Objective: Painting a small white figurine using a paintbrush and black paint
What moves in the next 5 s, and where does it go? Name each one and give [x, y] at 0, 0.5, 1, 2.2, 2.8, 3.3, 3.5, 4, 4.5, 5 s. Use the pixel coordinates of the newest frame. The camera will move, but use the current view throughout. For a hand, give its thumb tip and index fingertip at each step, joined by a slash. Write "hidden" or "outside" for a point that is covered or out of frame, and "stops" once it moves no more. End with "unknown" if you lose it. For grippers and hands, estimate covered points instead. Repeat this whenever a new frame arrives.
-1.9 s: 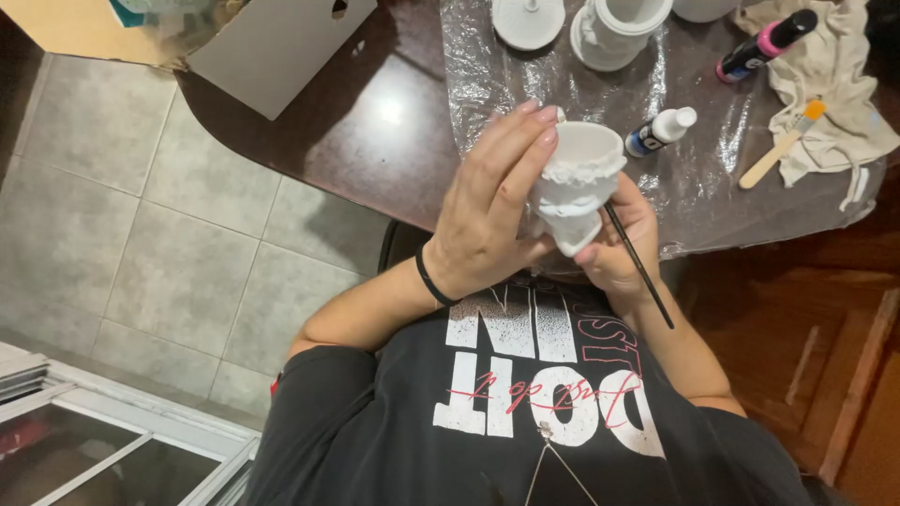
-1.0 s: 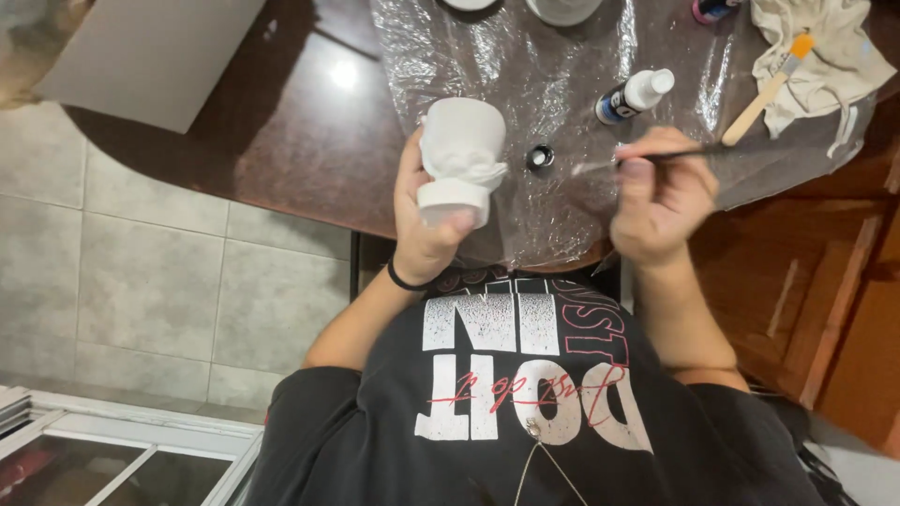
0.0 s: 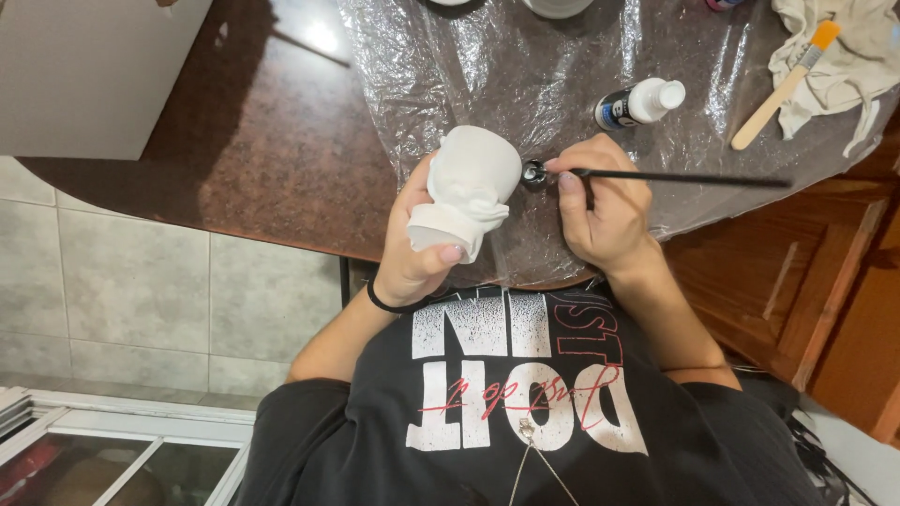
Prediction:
white head-shaped figurine: [465, 190] [464, 187] [487, 200] [501, 214] [502, 215] [508, 229] [514, 243] [517, 251] stops
long black paintbrush: [658, 177] [675, 196] [698, 166] [681, 361] [668, 368] [664, 294] [719, 219] [734, 247] [731, 224] [739, 237]
left hand: [459, 256]/[459, 147] [465, 252]/[459, 150] [516, 266]/[444, 148] [540, 251]/[469, 169] [541, 257]/[466, 171] [536, 279]/[467, 181] [537, 298]/[477, 191] [537, 311]/[482, 199] stops
right hand: [567, 173]/[547, 165] [573, 178]/[550, 170] [623, 169]/[630, 164] [575, 305]/[567, 265] [565, 312]/[557, 277] [640, 306]/[604, 278] [633, 250]/[594, 256] [596, 281]/[573, 278] [609, 257]/[582, 249] [625, 273]/[587, 268]

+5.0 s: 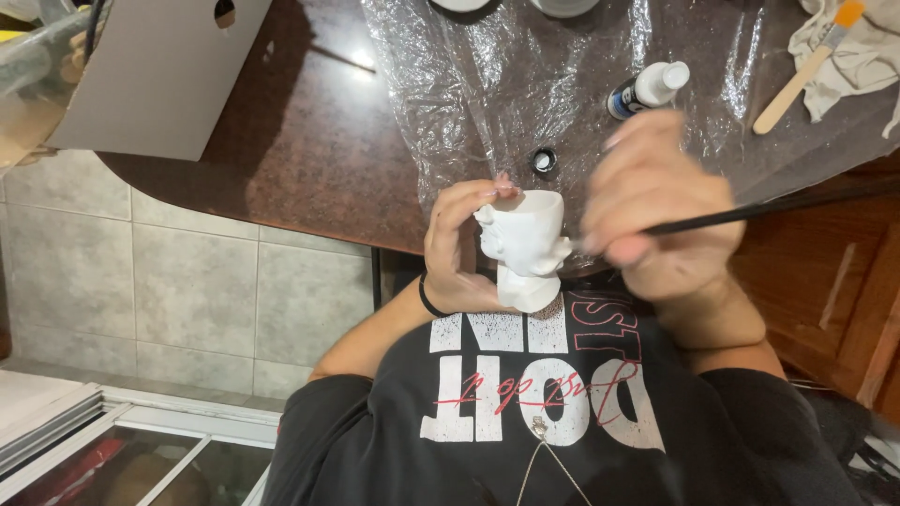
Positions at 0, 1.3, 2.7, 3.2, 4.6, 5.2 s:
long black paintbrush: [731, 215] [675, 109] [714, 146] [691, 95] [685, 94] [721, 90]
right hand: [616, 254]/[587, 254] [603, 159]/[577, 192] [658, 160]/[651, 149] [590, 130]/[584, 140] [611, 133]/[593, 149] [624, 152]/[606, 167]

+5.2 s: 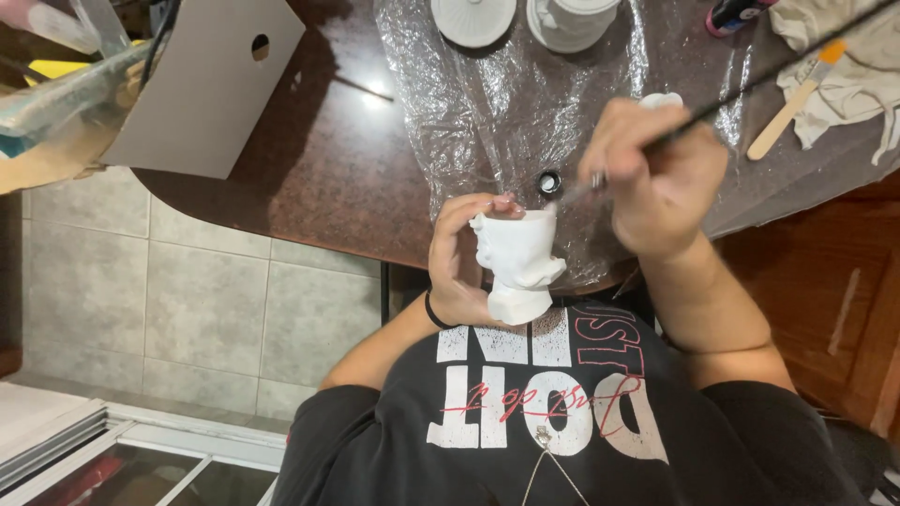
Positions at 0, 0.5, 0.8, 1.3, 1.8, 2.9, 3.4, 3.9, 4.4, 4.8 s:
long black paintbrush: [707, 110] [687, 96] [680, 101] [730, 111] [740, 117] [640, 137] [669, 137] [703, 121] [709, 144] [709, 151]
left hand: [545, 305]/[488, 208] [544, 308]/[486, 205] [542, 311]/[486, 207] [540, 314]/[483, 208] [542, 309]/[485, 210] [539, 302]/[473, 203] [537, 312]/[472, 201] [529, 313]/[483, 208] [525, 332]/[485, 210] [520, 335]/[484, 210]
right hand: [621, 164]/[607, 180] [594, 143]/[590, 163] [593, 160]/[585, 182] [613, 173]/[600, 191] [623, 163]/[609, 192] [549, 157]/[562, 166] [596, 146]/[583, 163] [617, 173]/[589, 193] [611, 198]/[586, 220] [628, 189]/[592, 210]

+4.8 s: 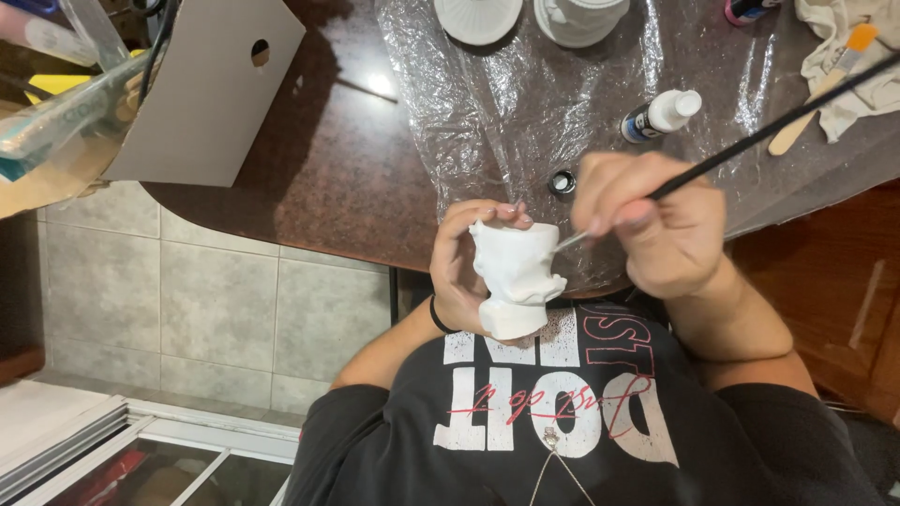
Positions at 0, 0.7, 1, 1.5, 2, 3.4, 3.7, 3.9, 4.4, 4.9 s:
white head-shaped figurine: [516, 277] [521, 265] [522, 270] [523, 275] [526, 274] [535, 261] [544, 267] stops
long black paintbrush: [721, 156] [670, 223] [713, 312] [710, 314] [712, 310] [711, 330] [701, 211] [665, 140] [642, 131] [684, 188]
left hand: [526, 343]/[489, 216] [547, 313]/[476, 220] [545, 322]/[477, 232] [541, 330]/[477, 236] [543, 324]/[481, 236] [561, 305]/[493, 240] [557, 313]/[508, 243] [558, 312]/[512, 244] [550, 316]/[512, 245] [561, 313]/[507, 243]
right hand: [636, 196]/[599, 216] [646, 227]/[644, 208] [638, 283]/[634, 276] [628, 285]/[616, 276] [631, 275]/[620, 269] [628, 289]/[616, 277] [662, 223]/[638, 249] [591, 220]/[579, 244] [589, 206]/[573, 230] [684, 185]/[664, 186]

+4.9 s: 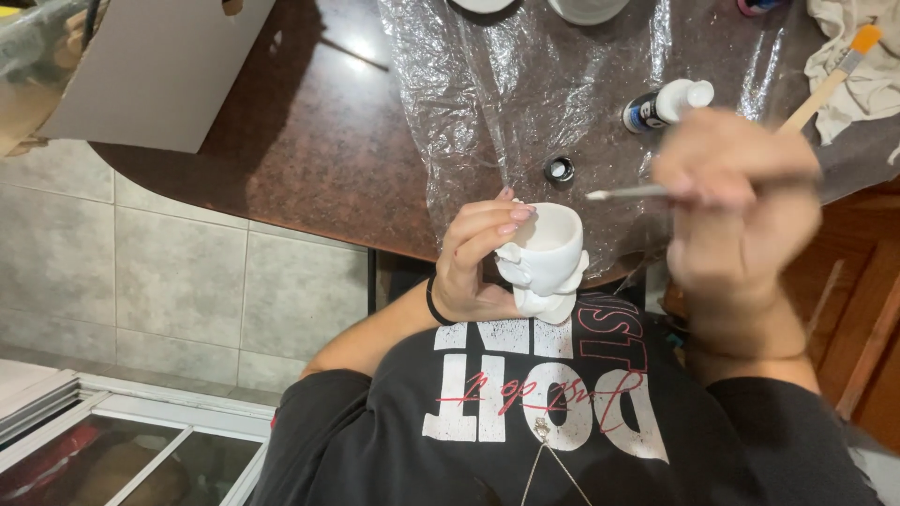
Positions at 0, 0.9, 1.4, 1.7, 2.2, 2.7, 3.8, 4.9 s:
white head-shaped figurine: [543, 261] [542, 254] [541, 250] [541, 245] [542, 249] [538, 244] [537, 233] [536, 232]
long black paintbrush: [710, 184] [685, 366] [676, 368] [675, 337] [724, 262] [676, 328] [624, 348] [626, 349]
left hand: [558, 306]/[509, 232] [562, 289]/[510, 223] [563, 285]/[512, 216] [556, 286]/[506, 214] [556, 291]/[508, 216] [566, 287]/[508, 210] [568, 271]/[504, 197] [566, 269]/[505, 197]
right hand: [713, 181]/[687, 180] [629, 341]/[611, 321] [617, 336]/[601, 319] [687, 332]/[624, 315] [669, 255]/[634, 268] [636, 303]/[627, 301] [591, 319]/[573, 297] [590, 308]/[574, 294]

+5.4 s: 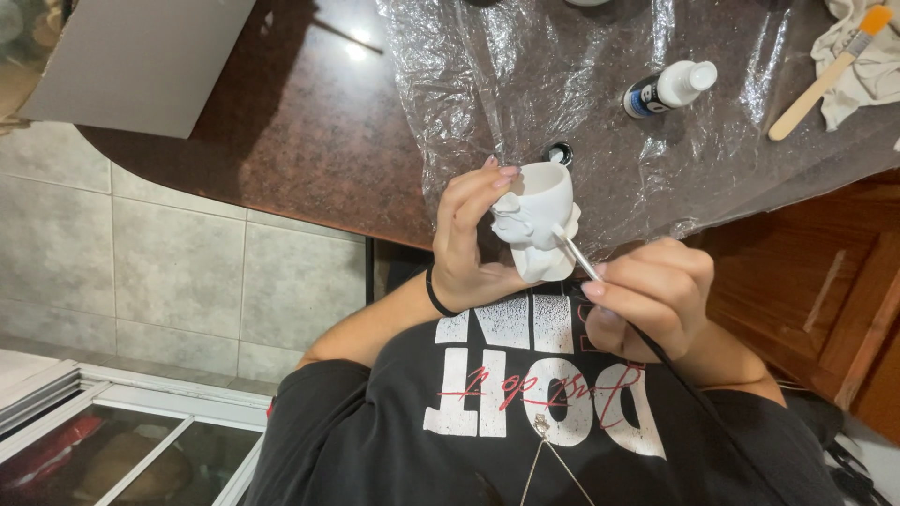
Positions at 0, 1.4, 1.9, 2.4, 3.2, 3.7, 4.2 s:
white head-shaped figurine: [537, 221] [545, 226] [544, 223] [544, 223] [544, 223] [547, 220] [548, 238]
long black paintbrush: [660, 353] [898, 65] [747, 294] [648, 348] [667, 351] [756, 276] [725, 202]
left hand: [568, 259]/[504, 184] [574, 265]/[511, 186] [573, 262]/[514, 184] [573, 258]/[518, 184] [573, 257]/[518, 186] [566, 255]/[531, 180] [552, 261]/[546, 184]
right hand: [601, 306]/[588, 282] outside [677, 275]/[675, 263] [580, 288]/[572, 276] [586, 298]/[581, 282] [717, 273]/[708, 258] [664, 211]/[651, 207]

